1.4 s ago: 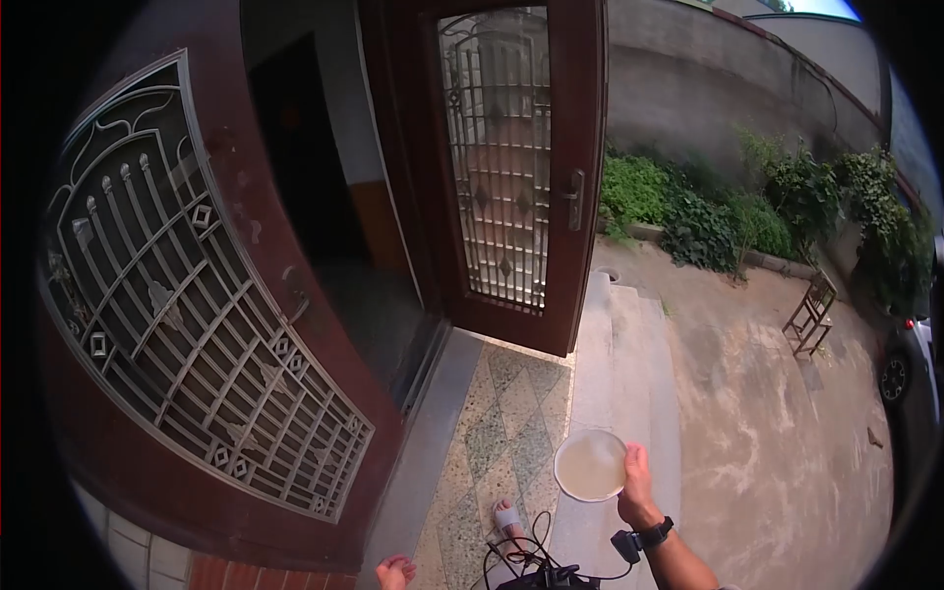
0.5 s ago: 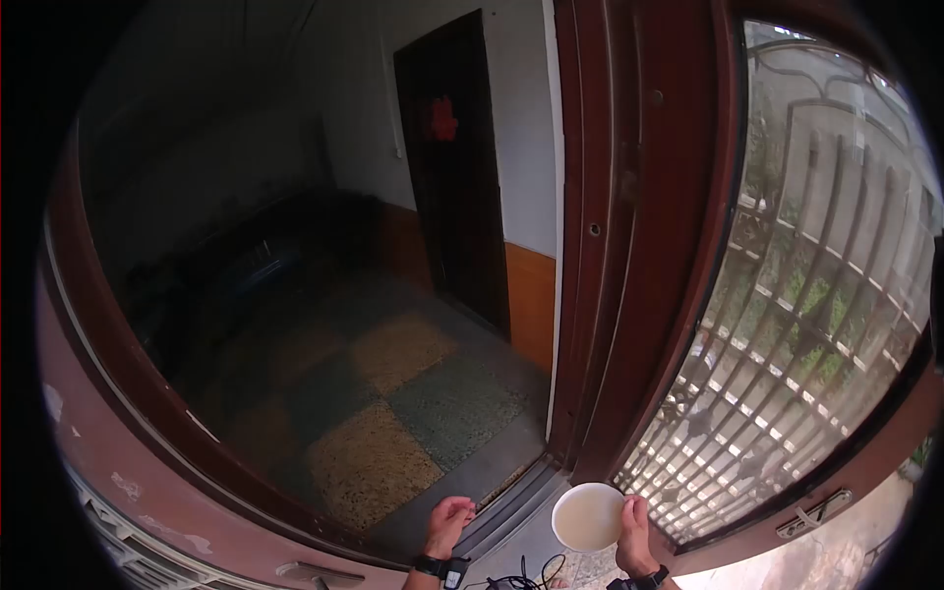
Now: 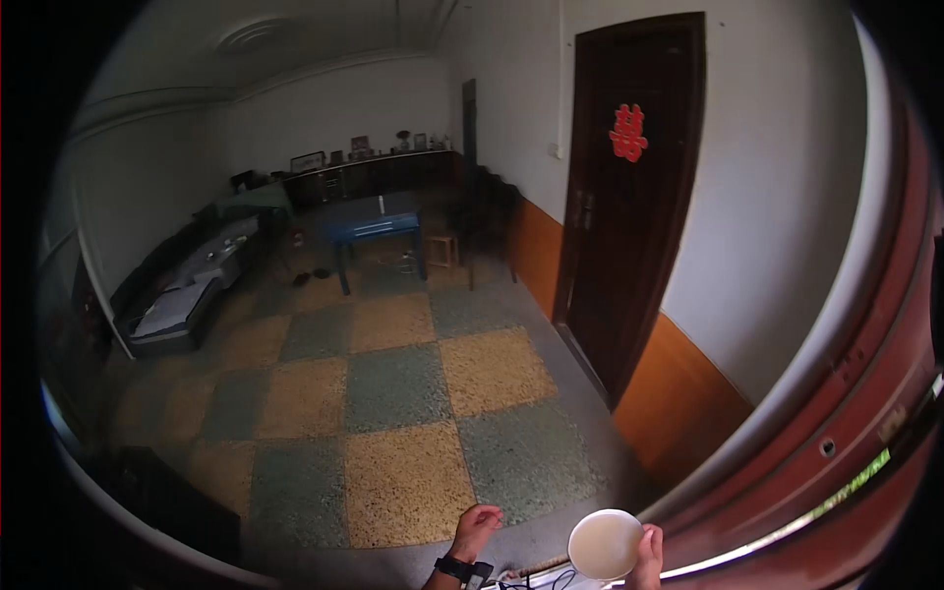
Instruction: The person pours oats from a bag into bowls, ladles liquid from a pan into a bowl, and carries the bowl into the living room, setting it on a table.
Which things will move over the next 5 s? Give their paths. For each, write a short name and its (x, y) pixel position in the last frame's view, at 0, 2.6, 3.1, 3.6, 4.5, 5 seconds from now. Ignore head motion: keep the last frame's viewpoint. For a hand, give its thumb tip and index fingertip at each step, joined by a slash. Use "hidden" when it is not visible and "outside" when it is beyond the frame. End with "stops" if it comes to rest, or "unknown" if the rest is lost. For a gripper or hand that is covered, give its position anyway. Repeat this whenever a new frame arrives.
white bowl of porridge: (606, 544) (271, 227) (247, 228) (229, 228) (222, 235) (225, 244)
left hand: (493, 518)/(496, 512) (226, 289)/(227, 293) unknown
right hand: (651, 535)/(638, 531) (278, 219)/(277, 223) unknown

